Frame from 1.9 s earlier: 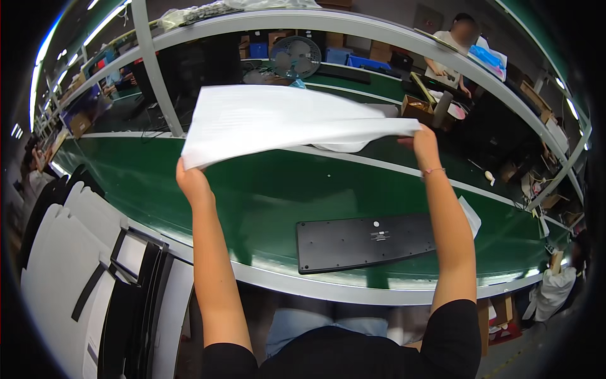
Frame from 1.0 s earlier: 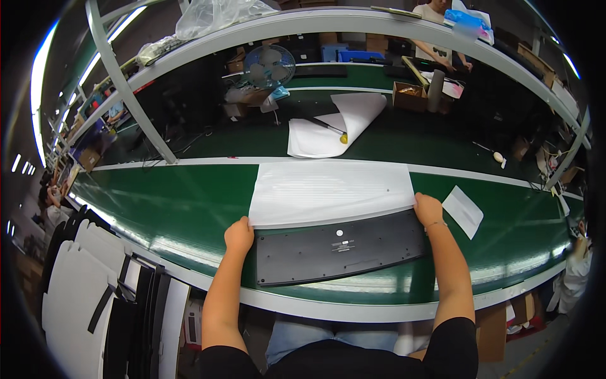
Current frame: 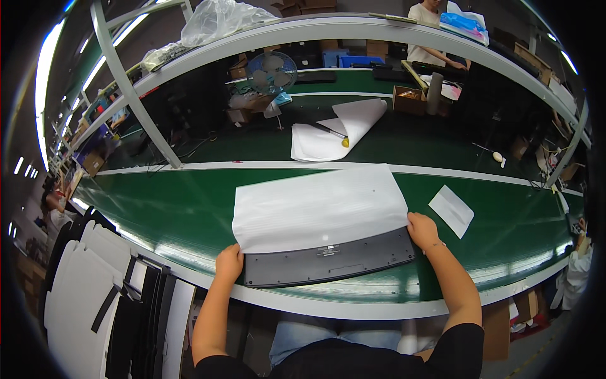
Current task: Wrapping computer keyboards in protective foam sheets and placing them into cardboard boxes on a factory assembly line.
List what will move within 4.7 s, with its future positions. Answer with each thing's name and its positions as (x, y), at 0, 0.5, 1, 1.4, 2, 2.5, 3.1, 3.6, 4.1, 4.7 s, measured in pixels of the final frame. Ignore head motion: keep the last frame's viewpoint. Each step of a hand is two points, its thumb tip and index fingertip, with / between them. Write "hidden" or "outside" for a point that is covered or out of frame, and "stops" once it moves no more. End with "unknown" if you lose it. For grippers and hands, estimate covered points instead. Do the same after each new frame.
large white foam sleeve: (321, 208) (339, 205) (337, 213) (328, 207) (330, 210) (321, 238) (323, 234) (309, 239) (305, 247) (294, 245)
black keyboard: (329, 258) (341, 244) (343, 254) hidden hidden hidden hidden hidden hidden hidden
black and white cardboard box: (90, 308) (90, 308) (90, 308) (90, 308) (90, 308) (90, 308) (90, 308) (90, 308) (90, 308) (94, 330)
left hand: (239, 253)/(237, 252) (243, 226)/(248, 219) (245, 236)/(247, 229) (242, 242)/(243, 237) (229, 225)/(230, 233) (195, 232)/(207, 225) (226, 214)/(231, 217) (227, 248)/(221, 248) (87, 334)/(76, 330) (108, 348)/(111, 357)
right hand: (411, 225)/(412, 222) (442, 213)/(438, 208) (443, 230)/(439, 221) (433, 239)/(430, 231) (429, 220)/(424, 229) (455, 225)/(447, 226) (414, 208)/(407, 215) (397, 226)/(392, 225) (391, 233)/(385, 235) (382, 234)/(375, 235)

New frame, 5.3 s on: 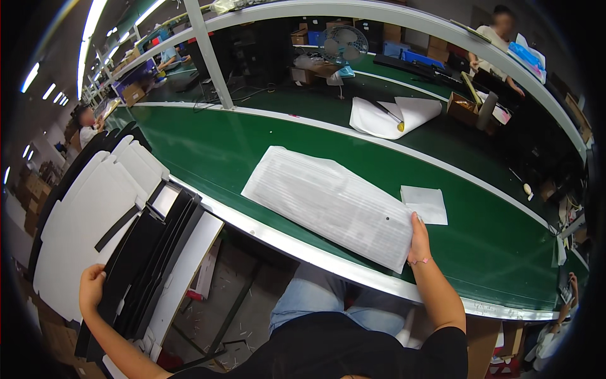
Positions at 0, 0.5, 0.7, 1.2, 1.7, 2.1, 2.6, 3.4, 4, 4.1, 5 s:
large white foam sleeve: (328, 206) (330, 200) (343, 201) (394, 181) (464, 161) (457, 158) (311, 183) (274, 179) (274, 188) (281, 201) (263, 158)
black and white cardboard box: (97, 242) (78, 217) (78, 206) (49, 209) (153, 172) (259, 158) (292, 148) (274, 148) (274, 148) (274, 150) (275, 144)
left hand: (102, 274)/(105, 272) (56, 255)/(51, 250) (49, 244)/(43, 242) (49, 226)/(42, 232) (145, 209)/(117, 207) (281, 198)/(266, 192) (312, 232)/(301, 227) (228, 152)/(224, 157) (224, 156)/(221, 166) (223, 164)/(216, 169) (262, 205)/(265, 198)
right hand: (415, 214)/(404, 214) (423, 210)/(414, 208) (436, 218)/(427, 215) (478, 238)/(461, 227) (513, 280)/(504, 266) (511, 300)/(504, 277) (408, 184)/(395, 189) (364, 189)/(361, 189) (344, 191)/(358, 199) (357, 175)/(366, 187) (362, 162)/(365, 146)

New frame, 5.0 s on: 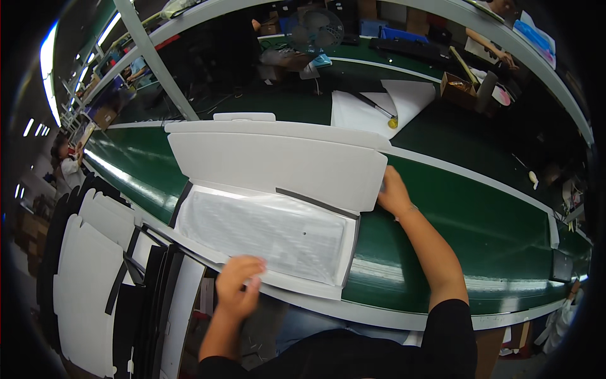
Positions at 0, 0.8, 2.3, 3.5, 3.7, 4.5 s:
black and white cardboard box: (273, 194) (273, 194) (273, 194) (234, 187) (235, 181) (226, 176)
small white foam pouch: hidden (374, 276) (393, 253) (400, 220) (399, 220) (394, 224)
left hand: (262, 279)/(265, 270) (366, 257)/(368, 244) (392, 276)/(383, 261) (286, 200)/(280, 187) (285, 187)/(276, 181) (270, 188)/(262, 186)
right hand: (372, 186)/(374, 165) (385, 289)/(381, 271) (428, 262)/(431, 255) (400, 241)/(391, 230) (398, 240)/(388, 230) (397, 241)/(384, 234)

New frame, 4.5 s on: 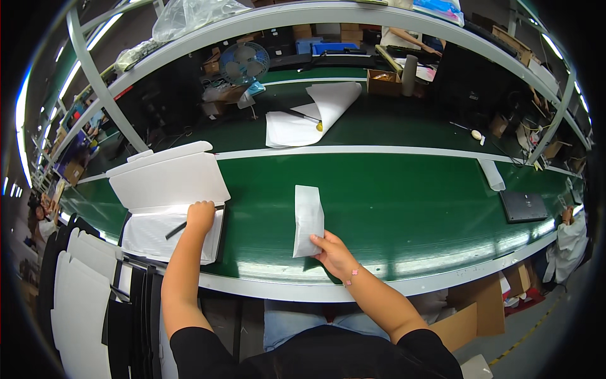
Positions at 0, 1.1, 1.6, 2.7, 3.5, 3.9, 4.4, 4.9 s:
black and white cardboard box: (173, 204) (167, 200) (166, 193) (160, 190) (155, 186) (169, 188) (181, 197) (180, 195)
small white foam pouch: (308, 221) (302, 221) (305, 219) (299, 219) (289, 221) (304, 217) (247, 226) (236, 222)
left hand: (213, 210)/(207, 209) (205, 210)/(205, 221) (199, 210)/(195, 217) (195, 199)/(192, 202) (196, 191)/(196, 196) (224, 210)/(224, 217) (263, 233)/(261, 233) (247, 233)/(249, 234)
right hand: (314, 236)/(306, 232) (314, 235)/(308, 232) (316, 233)/(310, 232) (318, 233)/(310, 233) (314, 237)/(307, 237) (327, 228)/(319, 226) (280, 233)/(275, 216) (265, 230)/(258, 214)

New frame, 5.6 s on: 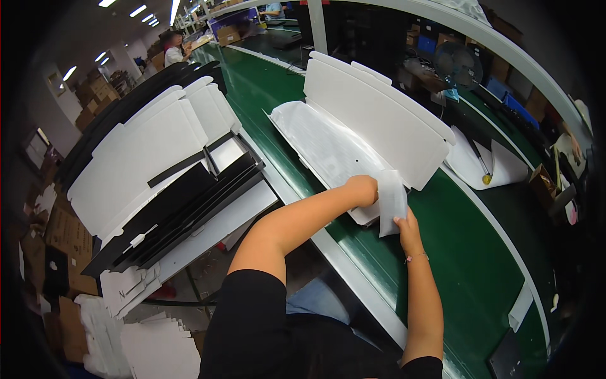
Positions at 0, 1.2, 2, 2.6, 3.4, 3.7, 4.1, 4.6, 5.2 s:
black and white cardboard box: (358, 133) (347, 126) (361, 132) stops
small white foam pouch: (392, 201) (378, 173) (372, 171) hidden hidden hidden hidden hidden hidden
large white foam sleeve: hidden hidden hidden hidden (388, 366) (382, 367) (390, 372) (392, 374) outside
left hand: (372, 194)/(367, 195) (370, 172)/(366, 167) (425, 235)/(426, 235) (416, 224)/(416, 224) (404, 209)/(402, 208) (400, 203)/(397, 202) (399, 196)/(394, 196) (395, 192)/(392, 194) (414, 207)/(415, 210)
right hand: (396, 219)/(395, 203) (365, 196)/(373, 194) (453, 253)/(451, 247) outside (377, 370)/(376, 370) (380, 378)/(378, 377) outside (387, 358)/(388, 360) outside

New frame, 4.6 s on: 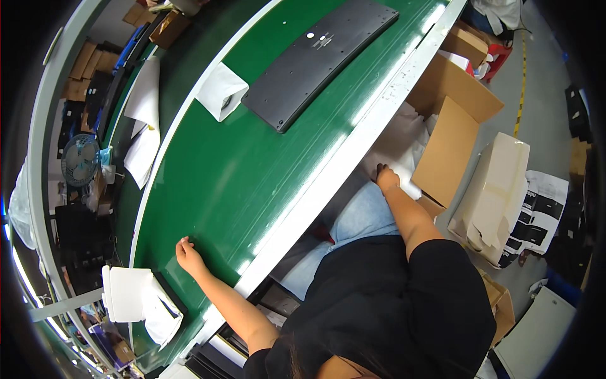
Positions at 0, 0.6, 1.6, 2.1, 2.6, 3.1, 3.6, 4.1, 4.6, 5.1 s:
large white foam sleeve: (396, 159) (437, 139) (189, 229) (171, 238) (186, 255) (129, 212) (212, 187) (205, 172) (200, 175) (161, 132)
left hand: (183, 242)/(188, 240) (184, 233)/(187, 228) (164, 217)/(151, 213) (161, 208)/(162, 215) (153, 197)/(151, 201) (143, 291)/(134, 291) (208, 266)/(192, 250) (244, 184)/(220, 171) (186, 225)/(183, 226) (121, 226)/(127, 222)
right hand: (376, 172)/(379, 170) (467, 104)/(456, 107) (257, 305)/(234, 260) (190, 280)/(224, 280) (153, 213)/(178, 237) (224, 41)/(197, 33) (279, 140)/(267, 139) (260, 157)/(264, 153) (276, 133)/(274, 134) outside

